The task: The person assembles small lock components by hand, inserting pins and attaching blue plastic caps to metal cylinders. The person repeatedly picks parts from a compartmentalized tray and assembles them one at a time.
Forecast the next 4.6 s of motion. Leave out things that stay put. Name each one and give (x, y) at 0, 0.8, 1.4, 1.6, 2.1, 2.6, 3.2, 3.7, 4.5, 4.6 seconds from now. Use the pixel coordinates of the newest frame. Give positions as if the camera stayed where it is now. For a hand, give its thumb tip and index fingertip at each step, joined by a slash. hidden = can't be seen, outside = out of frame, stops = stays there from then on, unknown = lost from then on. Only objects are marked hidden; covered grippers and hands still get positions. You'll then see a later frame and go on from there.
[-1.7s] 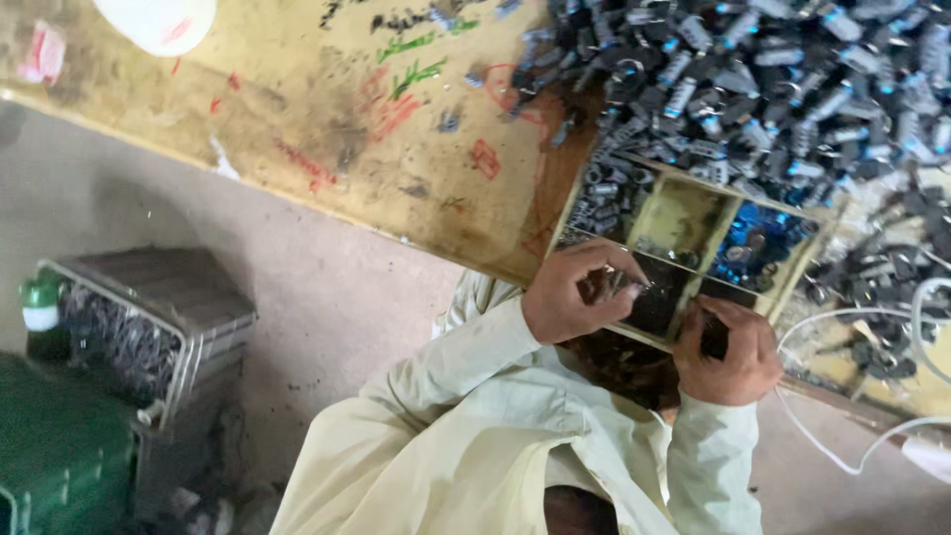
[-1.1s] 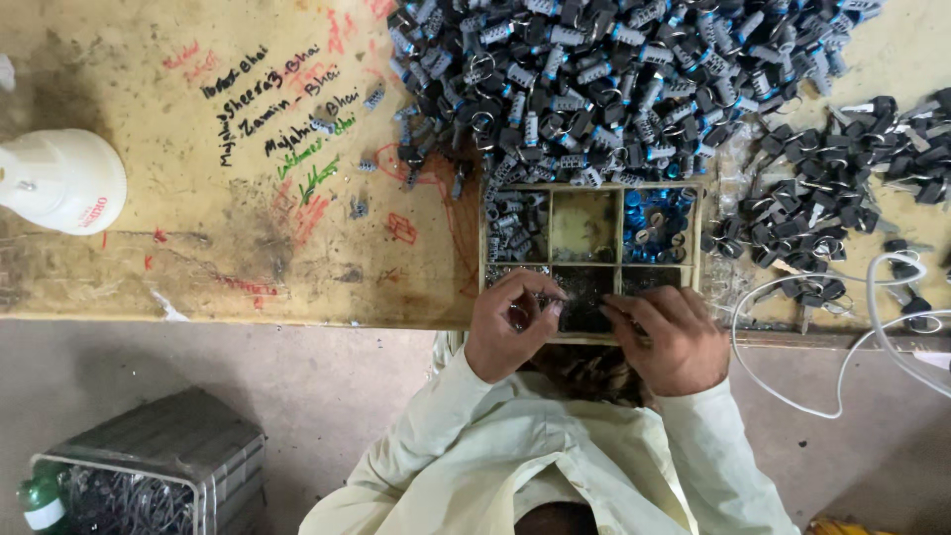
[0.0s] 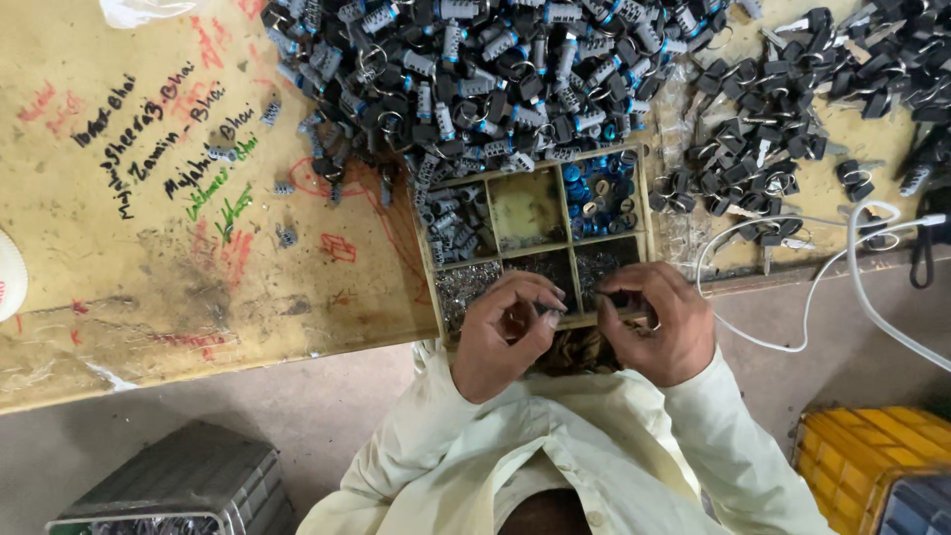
tiny metal lock shutter: (547, 309) (536, 307) (520, 321) (488, 333) (429, 306) (499, 312) (523, 327) hidden hidden hidden
left hand: (553, 317)/(556, 306) (533, 316)/(532, 313) (515, 332)/(509, 326) (485, 349)/(477, 334) (427, 318)/(424, 305) (487, 318)/(479, 312) (516, 338)/(502, 328) (519, 345)/(499, 325) (529, 356)/(536, 325) (535, 348)/(542, 318)
right hand: (602, 297)/(611, 283) (550, 325)/(560, 314) (528, 333)/(535, 319) (517, 350)/(503, 338) (449, 242)/(441, 225) (541, 318)/(558, 295) (549, 329)/(549, 312) (543, 325)/(532, 312) (593, 234)/(608, 229) (604, 236)/(611, 231)

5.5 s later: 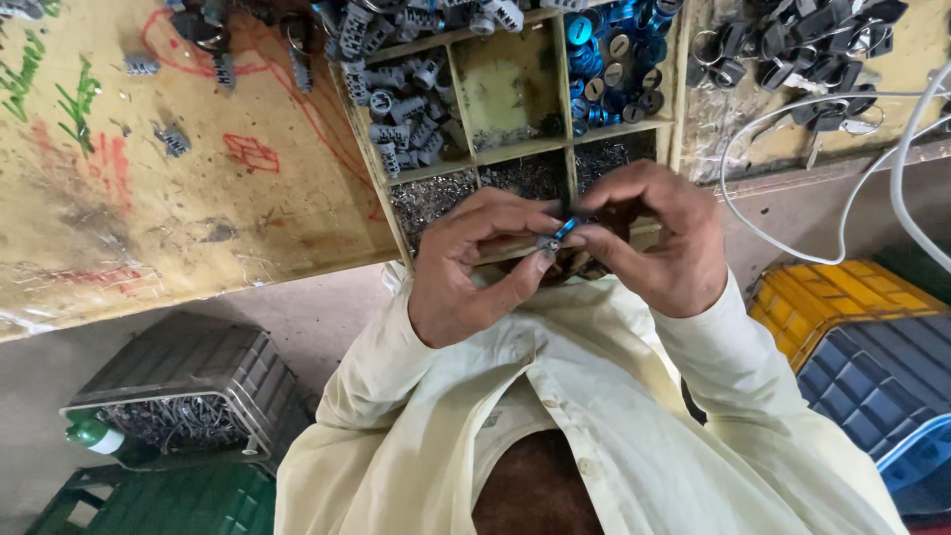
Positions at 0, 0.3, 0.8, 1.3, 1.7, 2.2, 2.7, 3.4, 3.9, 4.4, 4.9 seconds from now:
grey lock cylinder: (547, 245) (540, 251) (537, 235) (550, 274) (573, 291) (578, 270) (550, 253) (632, 155) (704, 71) stops
blue lock cap: (566, 229) (565, 241) (577, 231) (559, 283) (590, 300) (597, 277) (568, 252) (643, 164) (707, 89) stops
black-headed keys on a ring: hidden hidden hidden hidden hidden (738, 89) (620, 222) (708, 63) (701, 44) stops
tiny metal lock shutter: hidden hidden hidden hidden hidden hidden hidden hidden hidden (454, 236) (521, 243)
left hand: (537, 263)/(549, 226) (532, 265)/(547, 234) (528, 255)/(538, 219) (548, 292)/(557, 270) (572, 317)/(585, 282) (578, 290)/(590, 258) (561, 264)/(568, 237) (450, 241)/(437, 221) (435, 265)/(432, 248) (447, 247)/(440, 236) (506, 259)/(512, 233)
right hand: (584, 234)/(600, 209) (585, 233)/(578, 216) (595, 240)/(609, 231) (582, 284)/(576, 268) (628, 264)/(633, 250) (735, 99)/(750, 84) (625, 248)/(632, 232) (728, 137)/(739, 123) (518, 220)/(515, 205) (533, 227)/(534, 214) (557, 233)/(559, 218)

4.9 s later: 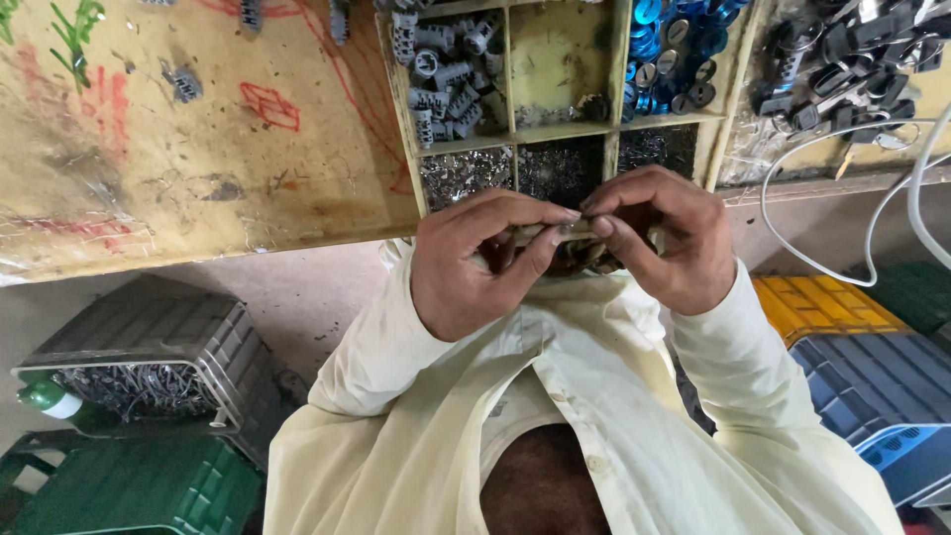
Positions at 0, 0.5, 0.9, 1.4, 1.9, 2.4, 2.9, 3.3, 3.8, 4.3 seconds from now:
tiny metal lock shutter: (569, 226) (581, 230) (578, 236) (560, 226) (578, 235) (619, 234) (596, 213) (532, 251) (393, 215) (509, 231)
left hand: (551, 241)/(561, 214) (562, 241)/(575, 217) (556, 241)/(568, 223) (547, 247)/(548, 219) (565, 253)/(567, 230) (607, 242)/(618, 230) (568, 219)/(597, 217) (531, 271)/(530, 256) (386, 218)/(402, 213) (496, 246)/(485, 229)
right hand: (598, 219)/(603, 203) (600, 233)/(605, 220) (596, 240)/(603, 229) (613, 200)/(642, 184) (672, 188)/(681, 176) (655, 236)/(674, 225) (604, 229)/(633, 222) (553, 262)/(562, 252) (419, 203)/(400, 172) (544, 236)/(535, 208)

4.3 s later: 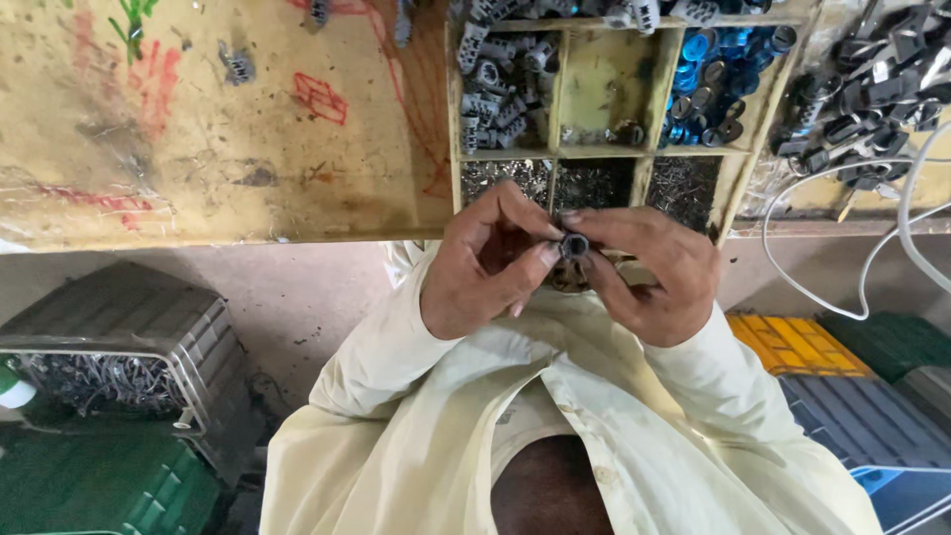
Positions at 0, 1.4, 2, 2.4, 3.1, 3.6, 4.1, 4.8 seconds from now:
grey lock cylinder: (808, 111) (808, 111) (808, 111) (808, 111) (736, 231) (582, 242) hidden hidden
blue lock cap: (801, 131) (801, 131) (801, 131) (801, 131) (748, 237) (593, 247) hidden hidden
black-headed keys on a ring: (814, 85) (814, 85) (814, 85) (814, 85) (783, 264) (619, 274) (664, 127) hidden
grey lock cylinder: (575, 245) (609, 251) (630, 235) (620, 317) (631, 282) (569, 287) (630, 197) hidden
blue lock cap: hidden hidden (642, 230) (630, 327) (651, 290) (586, 293) (651, 158) hidden
left hand: (545, 255)/(536, 238) (591, 283)/(607, 249) (609, 253)/(629, 215) (620, 349)/(641, 306) (637, 305)/(658, 269) (572, 302)/(583, 283) (519, 299)/(518, 270) (524, 252)/(528, 233)
right hand: (585, 251)/(585, 223) (731, 114)/(751, 113) (665, 244)/(677, 229) (639, 324)/(634, 304) (825, 281)/(851, 244) (633, 307)/(673, 299) (763, 174)/(831, 140) (597, 238)/(609, 225)

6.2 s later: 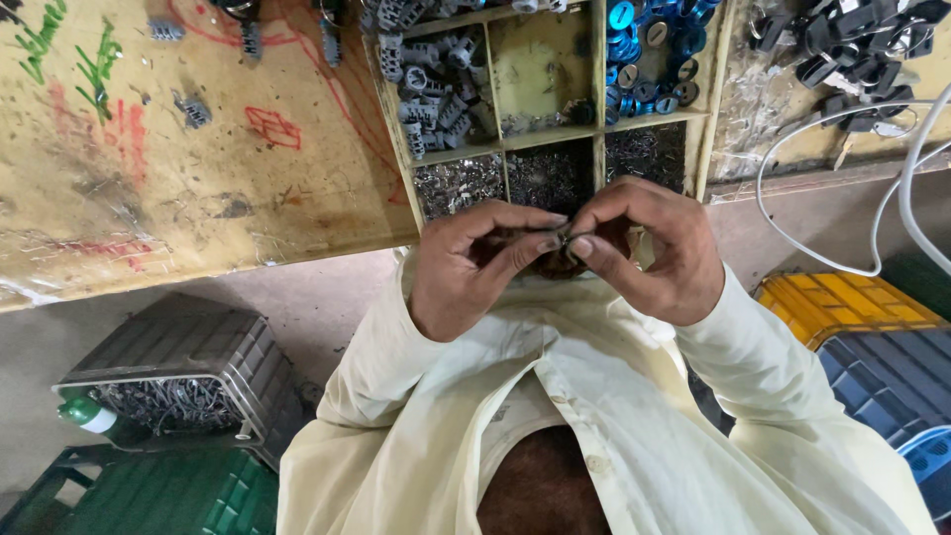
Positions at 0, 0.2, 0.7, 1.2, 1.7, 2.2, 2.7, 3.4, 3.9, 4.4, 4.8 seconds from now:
tiny metal lock shutter: (565, 236) (566, 236) (542, 227) (565, 238) (591, 248) (598, 254) (594, 225) (576, 224) (558, 251) (516, 277) (490, 287)
left hand: (542, 242)/(551, 218) (541, 249)/(554, 227) (534, 245)/(528, 221) (551, 253)/(554, 230) (578, 261)/(580, 242) (586, 263)/(590, 255) (572, 229)/(593, 231) (557, 234)/(573, 225) (537, 264)/(550, 249) (471, 284)/(467, 262) (465, 300)/(468, 278)
right hand: (583, 245)/(586, 234) (579, 247)/(585, 230) (586, 212)/(594, 196) (646, 191)/(657, 186) (638, 186)/(649, 177) (668, 195)/(684, 183) (606, 236)/(630, 227) (584, 240)/(609, 231) (574, 274)/(603, 259) (613, 309)/(584, 303) (546, 295)/(539, 280)

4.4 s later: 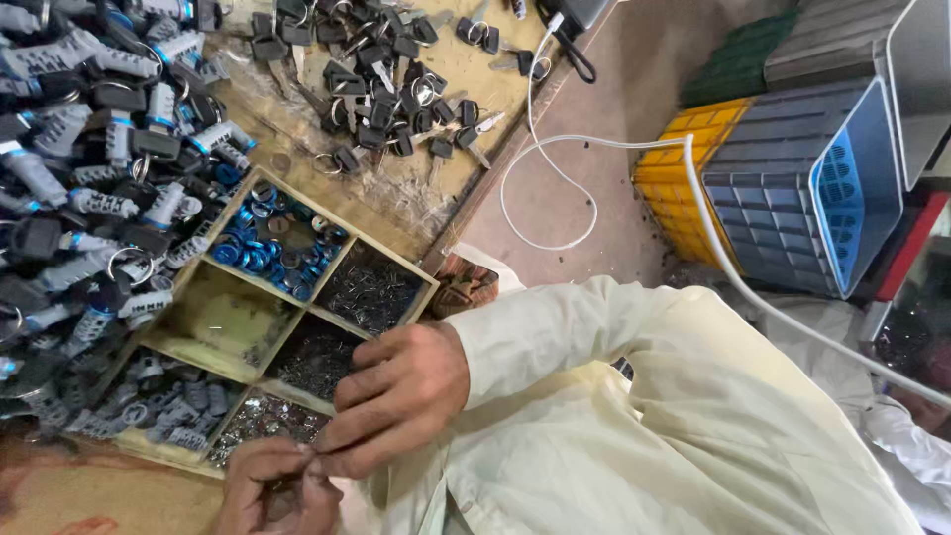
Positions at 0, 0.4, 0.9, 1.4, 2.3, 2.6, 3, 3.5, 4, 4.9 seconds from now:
grey lock cylinder: hidden hidden hidden (203, 460) (313, 415) (317, 415) (302, 418) (302, 418) (278, 425) (281, 457)
tiny metal lock shutter: (314, 458) (305, 481) (218, 489) (226, 478) (304, 420) (308, 422) hidden hidden hidden hidden
left hand: (323, 468)/(302, 458) (325, 488)/(309, 472) (224, 498)/(209, 494) (233, 488)/(207, 483) (322, 438)/(296, 441) (318, 437)/(297, 436) (317, 439)/(295, 439) (313, 438)/(291, 435) (287, 438)/(263, 443) (291, 480)/(275, 450)
right hand: (351, 445)/(318, 469) (318, 468)/(294, 472) (119, 447)/(84, 447) (234, 446)/(198, 446) (332, 399)/(305, 403) (335, 397)/(303, 401) (323, 403)/(294, 416) (320, 398)/(289, 413) (309, 402)/(274, 421) (240, 342)/(205, 350)

